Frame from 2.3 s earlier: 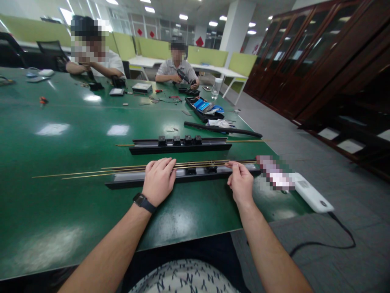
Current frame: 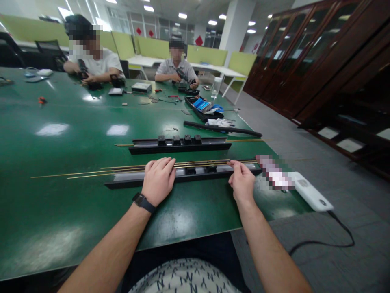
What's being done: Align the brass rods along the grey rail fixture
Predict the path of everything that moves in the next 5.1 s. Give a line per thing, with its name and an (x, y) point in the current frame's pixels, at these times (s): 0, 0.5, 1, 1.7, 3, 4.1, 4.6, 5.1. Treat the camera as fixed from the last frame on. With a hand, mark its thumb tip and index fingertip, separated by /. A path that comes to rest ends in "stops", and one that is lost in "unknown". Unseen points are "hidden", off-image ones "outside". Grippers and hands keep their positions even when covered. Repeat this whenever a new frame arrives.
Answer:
right hand: (236, 161)/(230, 162) (238, 161)/(232, 162) (227, 163)/(221, 163) (228, 163)/(222, 163) (237, 161)/(231, 162) (224, 165)/(219, 163) (224, 165)/(218, 163) (234, 161)/(227, 161)

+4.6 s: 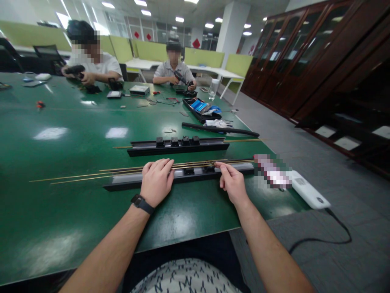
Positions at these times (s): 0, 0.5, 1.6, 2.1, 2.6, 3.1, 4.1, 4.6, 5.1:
long thin brass rod: (177, 168) (185, 167) (179, 167) (178, 168) (178, 168) (186, 166) (180, 167) stops
right hand: (221, 164)/(216, 163) (231, 161)/(225, 161) (224, 163)/(217, 163) (223, 164)/(216, 162) (224, 163)/(217, 163) (234, 161)/(228, 161) (224, 164)/(218, 163) (225, 163)/(218, 163) (230, 162)/(222, 162)

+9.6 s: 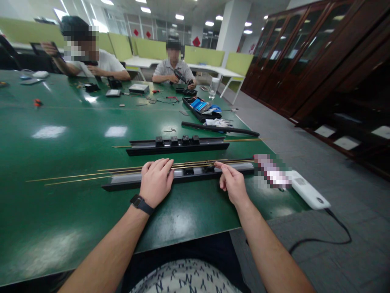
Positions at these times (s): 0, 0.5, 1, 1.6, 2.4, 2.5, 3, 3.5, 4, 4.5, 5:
right hand: (222, 165)/(215, 163) (224, 164)/(216, 162) (227, 162)/(220, 162) (226, 162)/(218, 162) (222, 164)/(216, 163) (221, 164)/(215, 163) (224, 164)/(217, 163) (223, 164)/(216, 162) (221, 165)/(214, 163) (227, 162)/(219, 162) (231, 162)/(223, 161)

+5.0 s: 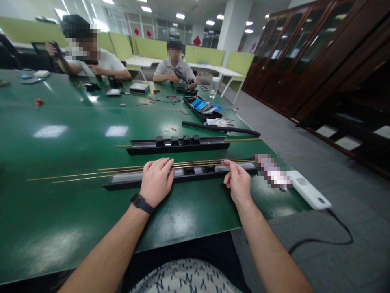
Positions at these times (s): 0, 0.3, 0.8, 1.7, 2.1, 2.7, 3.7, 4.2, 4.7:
right hand: (231, 161)/(224, 161) (233, 161)/(226, 161) (229, 161)/(222, 162) (223, 163)/(216, 162) (227, 162)/(220, 162) (233, 160)/(226, 161) (224, 163)/(216, 162) (228, 162)/(220, 162) (231, 161)/(223, 162)

